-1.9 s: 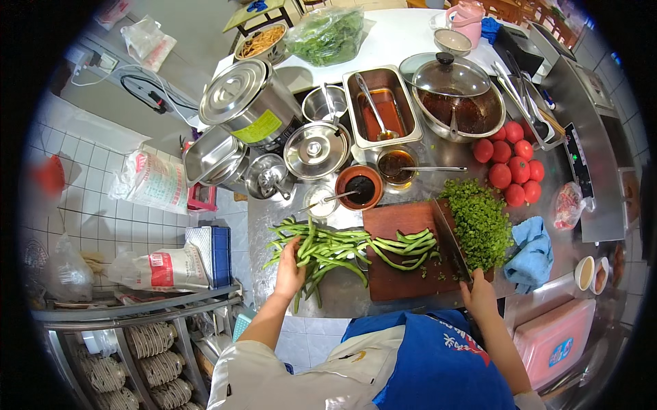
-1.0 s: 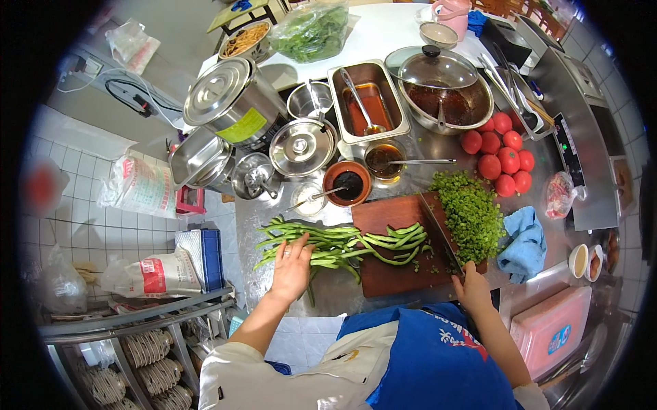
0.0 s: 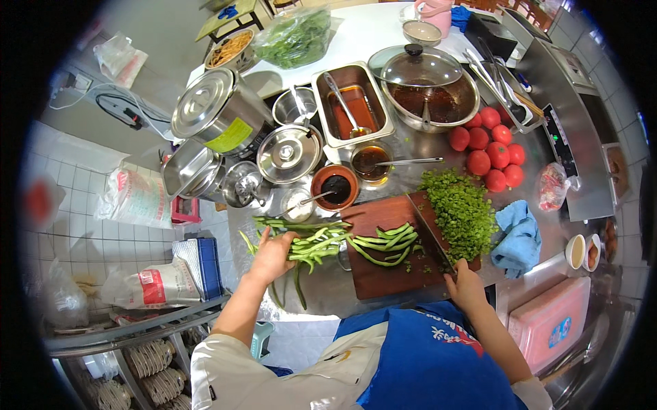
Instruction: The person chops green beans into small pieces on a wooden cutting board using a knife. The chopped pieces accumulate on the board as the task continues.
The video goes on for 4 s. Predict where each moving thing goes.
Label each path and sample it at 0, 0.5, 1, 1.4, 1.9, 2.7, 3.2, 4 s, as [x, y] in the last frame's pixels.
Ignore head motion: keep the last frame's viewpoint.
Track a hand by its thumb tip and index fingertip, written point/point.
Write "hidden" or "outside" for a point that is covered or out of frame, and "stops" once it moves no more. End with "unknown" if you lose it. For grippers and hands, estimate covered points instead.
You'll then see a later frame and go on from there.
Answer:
bunch of long green beans: [304, 246] [358, 246] [363, 246] stops
left hand: [294, 260]/[296, 238] [380, 260]/[380, 222] [392, 261]/[391, 222] [413, 261]/[403, 213] [403, 240]/[382, 195] [388, 243]/[400, 221] [407, 233]/[405, 208] [365, 207]/[373, 213]

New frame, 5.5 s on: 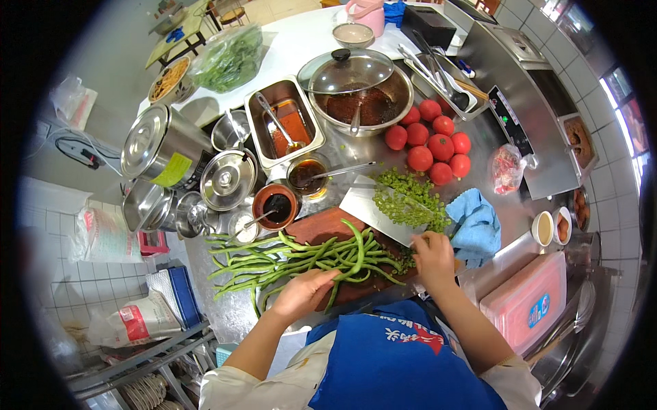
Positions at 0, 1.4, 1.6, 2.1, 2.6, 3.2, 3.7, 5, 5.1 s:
cleaver with wooden handle: [383, 212] [379, 215] [379, 215] [379, 215] [379, 215] [379, 215] [381, 214] [385, 234] [383, 235]
bunch of long green beans: [318, 258] [311, 259] [311, 260] [313, 261] [309, 261] stops
left hand: [330, 285]/[338, 272] [324, 279]/[327, 267] [319, 284]/[322, 270] [337, 302]/[330, 296] [291, 284]/[287, 277] [356, 277]/[343, 239] [355, 270]/[347, 236] [365, 259]/[355, 231] [371, 253]/[364, 227]
right hand: [416, 254]/[415, 239] [368, 284]/[366, 279] [365, 290]/[363, 283] [369, 290]/[366, 286] [388, 266]/[388, 260] [393, 266]/[387, 246] [418, 256]/[411, 230] [409, 279]/[410, 263] [408, 280]/[410, 263]

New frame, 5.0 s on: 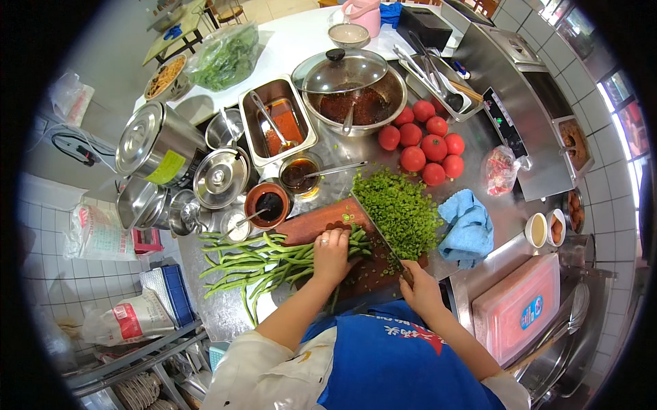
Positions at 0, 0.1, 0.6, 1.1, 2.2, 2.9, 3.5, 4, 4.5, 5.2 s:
left hand: [357, 259]/[347, 230] [364, 253]/[357, 227] [368, 255]/[361, 224] [366, 253]/[357, 226] [377, 262]/[361, 215] [372, 253]/[362, 213] [377, 247]/[359, 217] [371, 259]/[371, 230] [368, 258]/[367, 241] [368, 258]/[368, 244]

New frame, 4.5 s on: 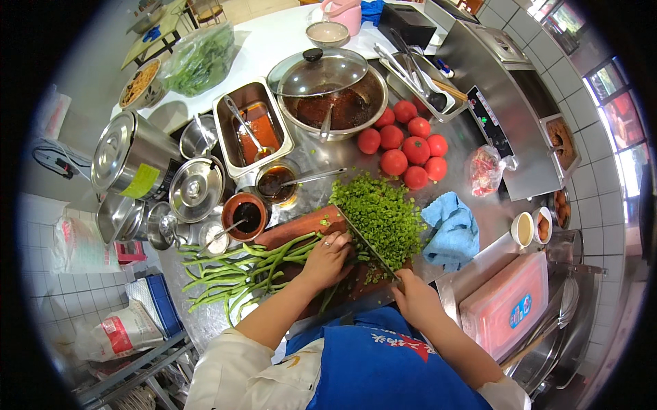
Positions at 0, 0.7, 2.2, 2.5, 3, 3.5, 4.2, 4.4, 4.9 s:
cleaver with wooden handle: [365, 242] [359, 236] [362, 229] [361, 238] [362, 230] [363, 239] [354, 229] [367, 229] [367, 230]
right hand: [392, 291]/[398, 276] [386, 288]/[395, 278] [383, 281]/[392, 271] [382, 285]/[393, 276] [384, 279]/[393, 268] [389, 285]/[399, 272] [374, 278]/[384, 269] [389, 271]/[399, 262] [381, 279]/[392, 269]

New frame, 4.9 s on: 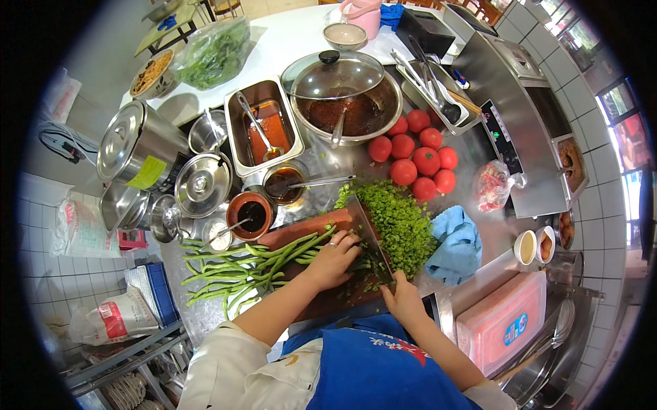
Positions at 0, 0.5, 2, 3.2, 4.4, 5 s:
left hand: [349, 273]/[360, 251] [355, 273]/[361, 250] [353, 269]/[354, 252] [352, 268]/[353, 257] stops

